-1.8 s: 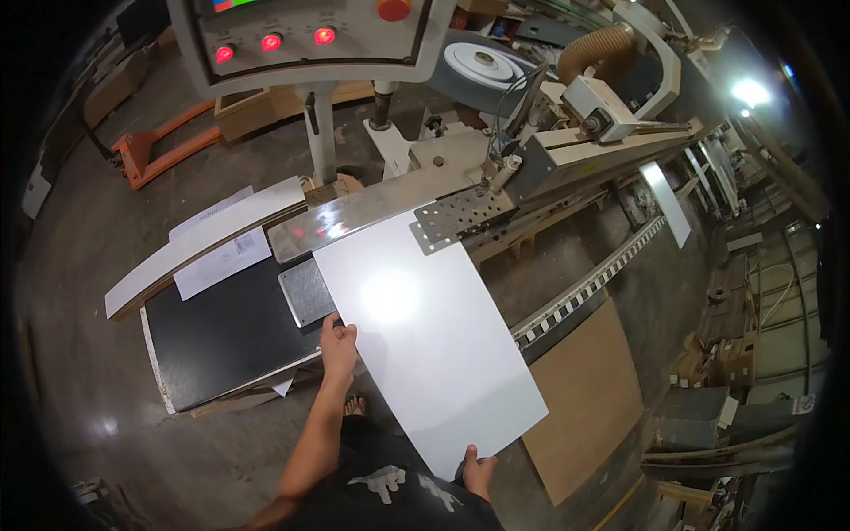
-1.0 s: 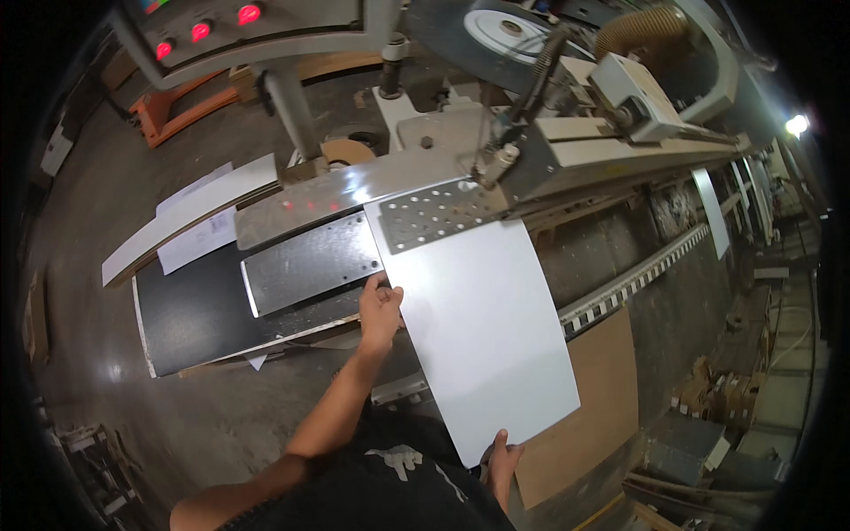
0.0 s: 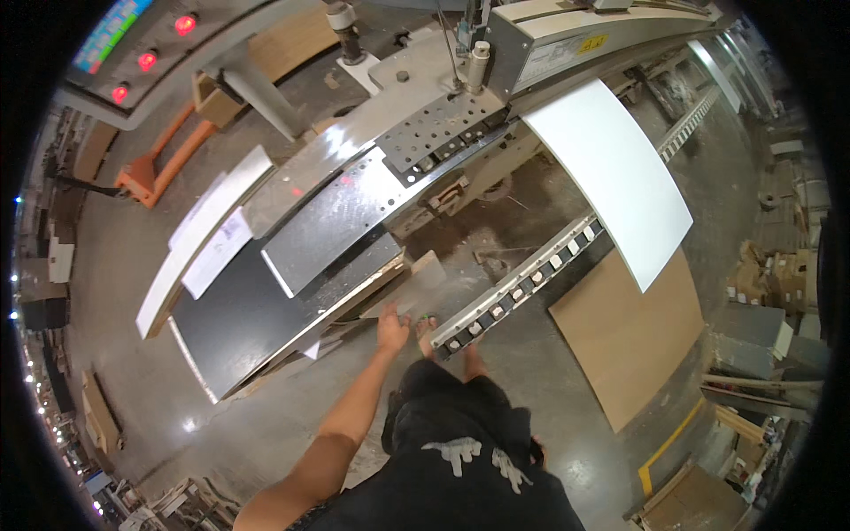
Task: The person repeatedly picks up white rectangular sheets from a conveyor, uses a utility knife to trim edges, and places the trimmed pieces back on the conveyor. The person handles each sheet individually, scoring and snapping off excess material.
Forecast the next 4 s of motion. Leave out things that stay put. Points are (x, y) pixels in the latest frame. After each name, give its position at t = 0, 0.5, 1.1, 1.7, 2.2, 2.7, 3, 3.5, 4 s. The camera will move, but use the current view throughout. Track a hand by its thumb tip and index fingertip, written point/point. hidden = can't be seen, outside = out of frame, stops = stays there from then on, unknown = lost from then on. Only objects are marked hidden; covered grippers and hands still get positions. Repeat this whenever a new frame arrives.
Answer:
white rectangular panel: (409, 285) (409, 285) (418, 309) (283, 509) (248, 480) (212, 372) (225, 351) (220, 356) (232, 386)
white rectangular panel: hidden hidden hidden (255, 446) (207, 425) hidden hidden hidden (209, 349)
left hand: (406, 316)/(395, 301) (420, 321)/(398, 298) (396, 327)/(396, 315) outside/(200, 525) (208, 486)/(204, 477) (196, 397)/(194, 390) (204, 389)/(184, 382) (209, 326)/(192, 311) (200, 347)/(194, 343)
right hand: (533, 437)/(527, 450) (516, 467)/(516, 477) (503, 492)/(503, 497) (364, 403)/(370, 391) (297, 382)/(326, 355) (276, 286)/(299, 256) (357, 332)/(374, 318) (282, 386)/(285, 373) (285, 404)/(290, 396)

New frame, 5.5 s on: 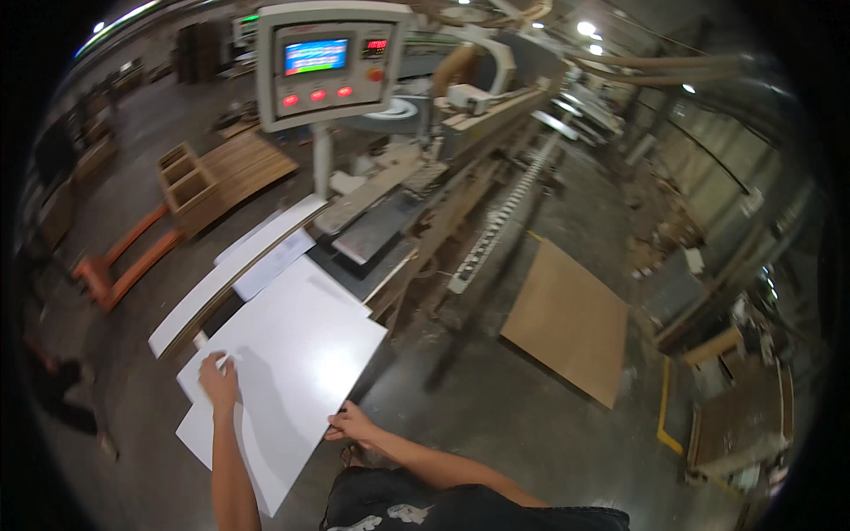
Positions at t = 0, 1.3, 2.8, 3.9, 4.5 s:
white rectangular panel: (290, 385) (305, 342) (277, 352) stops
left hand: (229, 362)/(223, 356) (260, 452)/(263, 450) (513, 102)/(514, 96) (511, 99)/(508, 100) (507, 100)/(505, 101)
right hand: (326, 416)/(331, 407) (386, 348)/(372, 349) (581, 233)/(581, 235) (439, 119)/(432, 118) (483, 87)/(483, 94)

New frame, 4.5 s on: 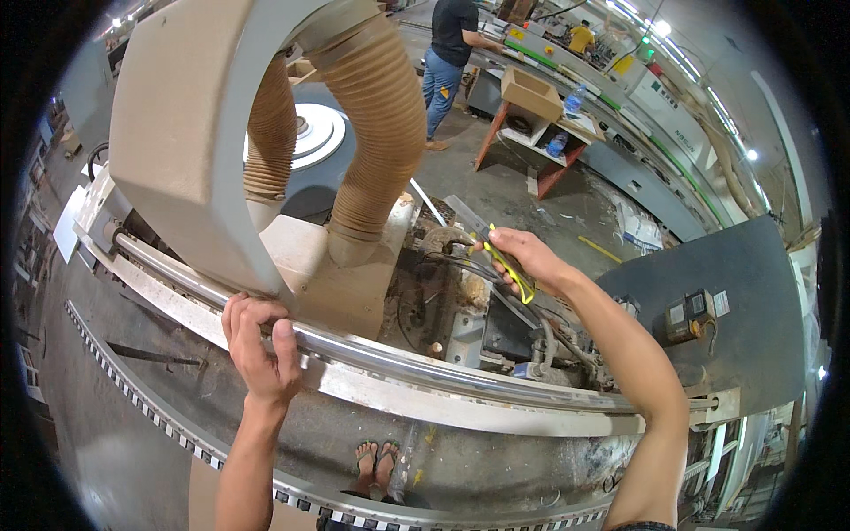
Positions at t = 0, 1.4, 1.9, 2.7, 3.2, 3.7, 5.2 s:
yellow utility knife: (498, 255) (79, 403) (46, 338) (74, 265) (58, 266) (47, 247) (50, 240)
right hand: (489, 232)/(477, 250) (75, 410)/(83, 411) (45, 344)/(49, 344) (69, 263)/(76, 269) (60, 257)/(62, 262) (47, 246)/(50, 252) (53, 237)/(53, 244)

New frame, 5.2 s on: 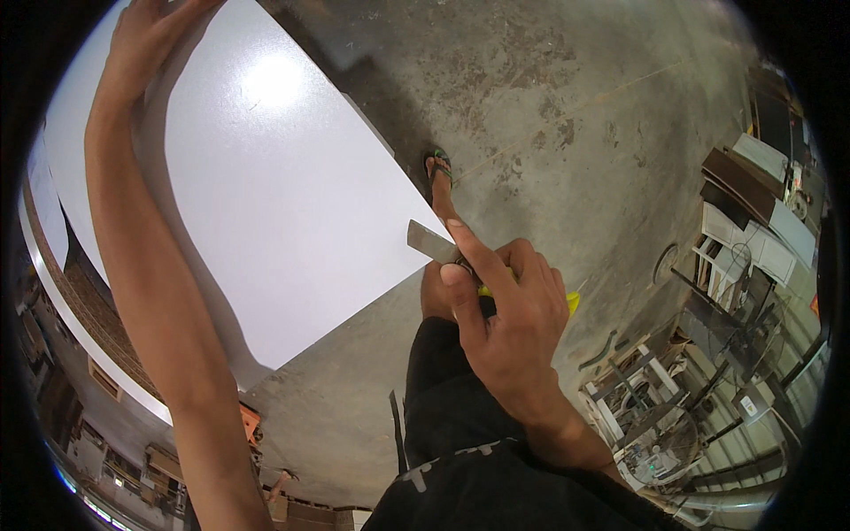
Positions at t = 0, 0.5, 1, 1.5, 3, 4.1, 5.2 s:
white rectangular panel: (272, 186) (275, 188) (272, 185) (270, 185) (262, 178) (249, 169) (208, 138)
yellow utility knife: (491, 269) (495, 262) (494, 255) (489, 246) (474, 214) (442, 159) (383, 71)
right hand: (446, 269)/(456, 226) (449, 264)/(456, 220) (445, 258)/(453, 215) (439, 249)/(448, 207) (421, 219)/(428, 165) (373, 154)/(391, 123) (315, 71)/(334, 49)

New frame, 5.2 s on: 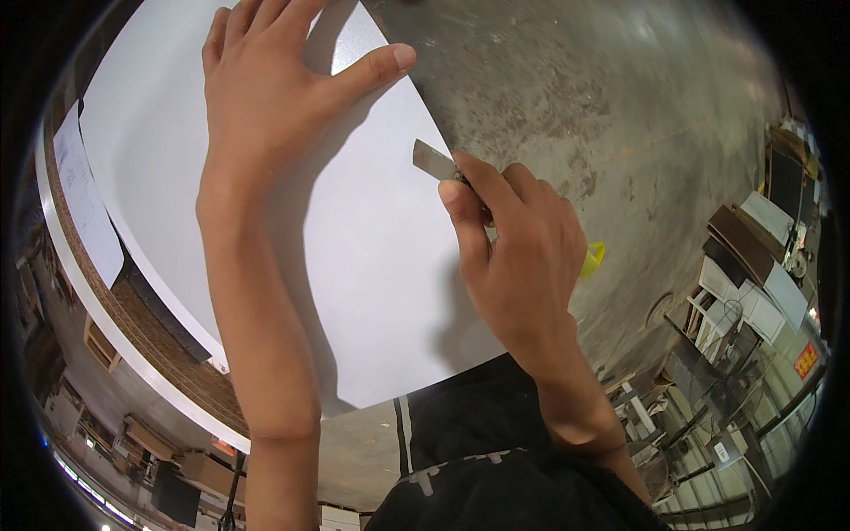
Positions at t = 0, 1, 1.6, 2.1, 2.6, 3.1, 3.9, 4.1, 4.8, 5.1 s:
white rectangular panel: (312, 199) (266, 124) (253, 91) (237, 81) (219, 65) (213, 62) (198, 60) (197, 57) (189, 49) (197, 64)
yellow utility knife: (507, 210) (468, 114) (457, 91) (421, 24) outside outside outside outside outside outside
left hand: (428, 62)/outside outside outside outside outside outside outside outside outside outside
right hand: (449, 188)/(464, 163) (403, 98)/(419, 78) (389, 77)/(408, 58) (355, 13)/(373, 1) outside outside outside outside outside unknown

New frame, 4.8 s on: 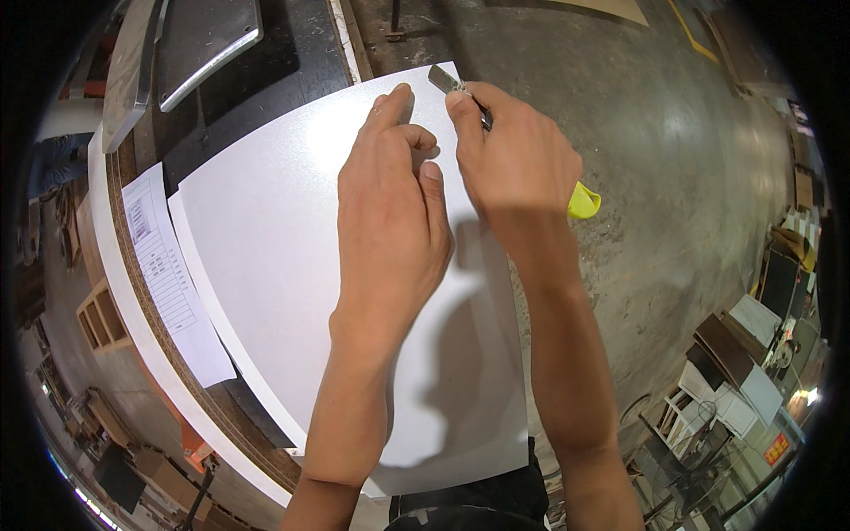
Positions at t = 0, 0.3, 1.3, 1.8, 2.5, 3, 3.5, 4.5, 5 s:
white rectangular panel: (368, 276) (366, 280) (389, 291) (398, 298) (384, 335) (374, 320) (378, 305) (381, 304) (373, 302)
yellow utility knife: (510, 138) (513, 88) (496, 59) (507, 101) (544, 384) (593, 441) (520, 59) (573, 365) (548, 81)
left hand: (448, 155)/(422, 142) (462, 184)/(439, 131) (464, 178)/(424, 103) (377, 136)/(374, 93) (435, 142)/(419, 78) (440, 153)/(417, 74) (422, 141)/(388, 87) (456, 175)/(404, 92) (463, 155)/(401, 91)
right hand: (465, 97)/(472, 107) (461, 37)/(471, 47) (468, 62)/(460, 51) (473, 96)/(459, 88) (518, 397)/(509, 398) (574, 434)/(569, 430) (491, 66)/(474, 42) (540, 399)/(528, 403) (548, 33)/(529, 16)

